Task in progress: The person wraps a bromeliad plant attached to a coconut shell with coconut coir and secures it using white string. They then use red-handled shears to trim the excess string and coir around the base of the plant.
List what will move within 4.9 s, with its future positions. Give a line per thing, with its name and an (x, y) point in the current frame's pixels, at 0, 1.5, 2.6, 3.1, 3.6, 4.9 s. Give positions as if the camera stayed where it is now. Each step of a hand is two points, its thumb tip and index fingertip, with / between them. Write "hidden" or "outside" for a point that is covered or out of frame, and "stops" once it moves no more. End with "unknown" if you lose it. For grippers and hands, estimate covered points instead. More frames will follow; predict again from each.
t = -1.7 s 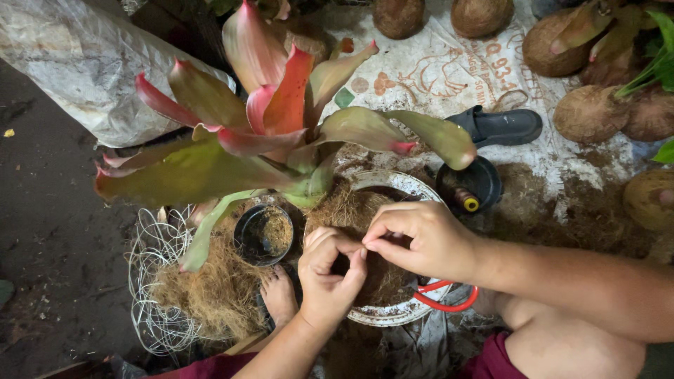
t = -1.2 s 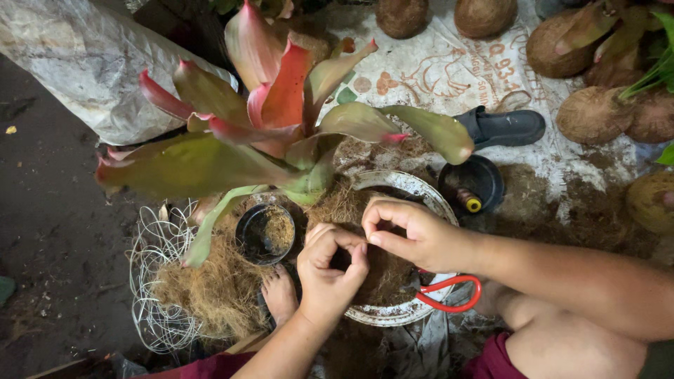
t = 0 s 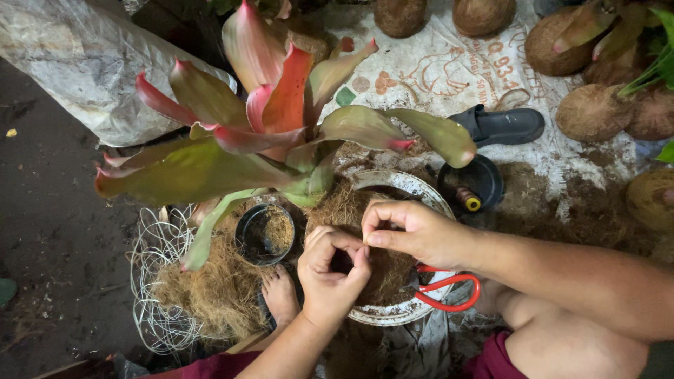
thin string: (365, 242) (362, 237) (364, 232) (366, 244) (382, 216) (370, 227)
left hand: (367, 250)/(357, 250) (364, 244)/(355, 241) (352, 250)/(347, 246) (361, 244)/(357, 215) (364, 241)/(362, 232) (364, 234)/(363, 230)
right hand: (368, 241)/(372, 244) (368, 235)/(370, 239) (375, 224)/(380, 222) (378, 246)/(382, 244) (407, 196)/(406, 198) (380, 236)/(377, 230)

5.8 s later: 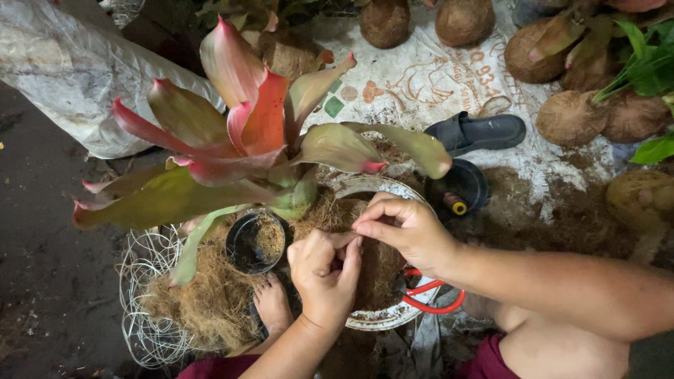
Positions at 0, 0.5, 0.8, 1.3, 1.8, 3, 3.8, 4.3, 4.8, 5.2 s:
thin string: (356, 231) (363, 225) (360, 223) (360, 233) (350, 237) (365, 233) (377, 215) (361, 225) (355, 228) (370, 233)
left hand: (359, 239)/(354, 240) (356, 244)/(354, 243) (348, 237)/(346, 234) (354, 242)/(352, 235) (364, 246)/(356, 237) (361, 240)/(358, 238) (353, 243)/(352, 224) (351, 241)/(343, 216) (353, 243)/(342, 228) (366, 243)/(365, 242)
right hand: (363, 229)/(360, 230) (378, 213)/(368, 211) (418, 228)/(405, 223) (370, 238)/(369, 233) (356, 238)/(344, 227) (382, 238)/(370, 230) (410, 189)/(408, 191) (374, 222)/(377, 225) (376, 221)/(375, 228) (378, 226)/(380, 227)

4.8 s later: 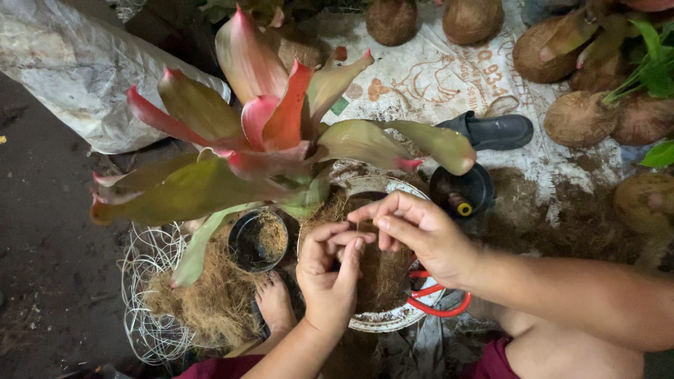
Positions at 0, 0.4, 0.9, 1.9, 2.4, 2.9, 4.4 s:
thin string: (359, 228) (374, 233) (376, 210) (368, 233) (366, 237) (365, 240) (359, 229)
left hand: (358, 243)/(346, 228) (370, 244)/(369, 242) (356, 237)/(357, 233) (366, 242)/(367, 229) (363, 242)/(363, 242) (367, 244)/(368, 244) (357, 236)/(361, 237)
right hand: (381, 221)/(380, 228) (383, 226)/(384, 227) (403, 179)/(401, 180) (374, 232)/(374, 238) (372, 241)/(356, 228) (372, 242)/(372, 240) (369, 238)/(356, 225)

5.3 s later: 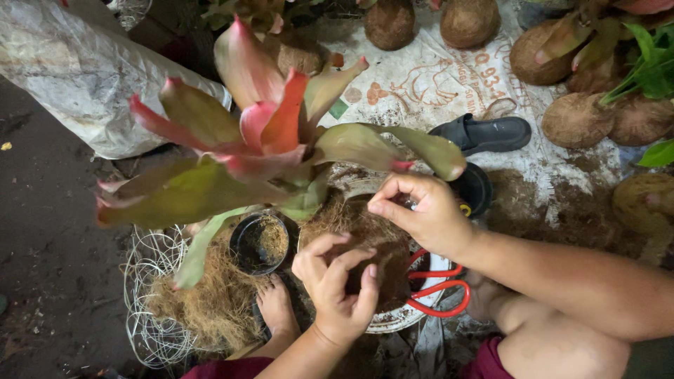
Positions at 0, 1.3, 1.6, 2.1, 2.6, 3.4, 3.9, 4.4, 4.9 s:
bromeliad with coir-wrapped base: (292, 175) (273, 179) (304, 161) (322, 166) (325, 169) (327, 175) stops
thin string: (360, 217) (351, 246) (349, 258) (342, 267) stops
left hand: (372, 269)/(370, 253) (347, 247)/(342, 250) (344, 253)/(339, 253) (339, 269)/(338, 269) (340, 274)/(338, 272) (339, 271)/(338, 270) (342, 271)/(340, 270) (341, 271)/(338, 270) (342, 272)/(342, 274)
right hand: (374, 207)/(377, 207) (355, 261)/(363, 252) (355, 269)/(363, 263) (349, 274)/(353, 269) (353, 279)/(358, 272) (352, 281)/(354, 278) (353, 283)/(359, 277) (357, 275)/(362, 266) (356, 270)/(364, 263)

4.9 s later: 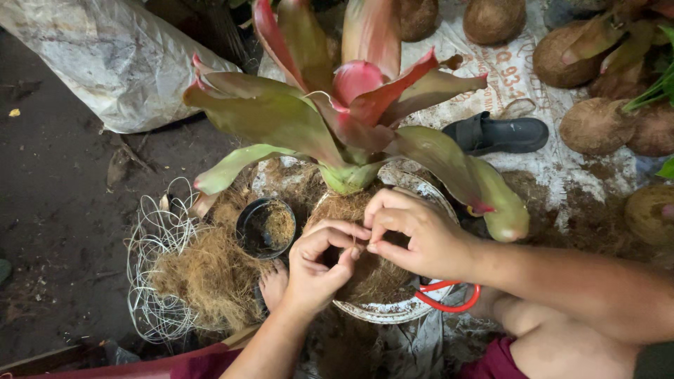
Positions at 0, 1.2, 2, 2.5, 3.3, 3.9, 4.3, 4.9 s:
left hand: (356, 252)/(356, 253) (358, 263)/(355, 259) (350, 249)/(351, 247) (356, 244)/(354, 241) (352, 247)/(354, 249) (355, 247)/(354, 249) (347, 242)/(345, 242) (341, 238)/(340, 236)

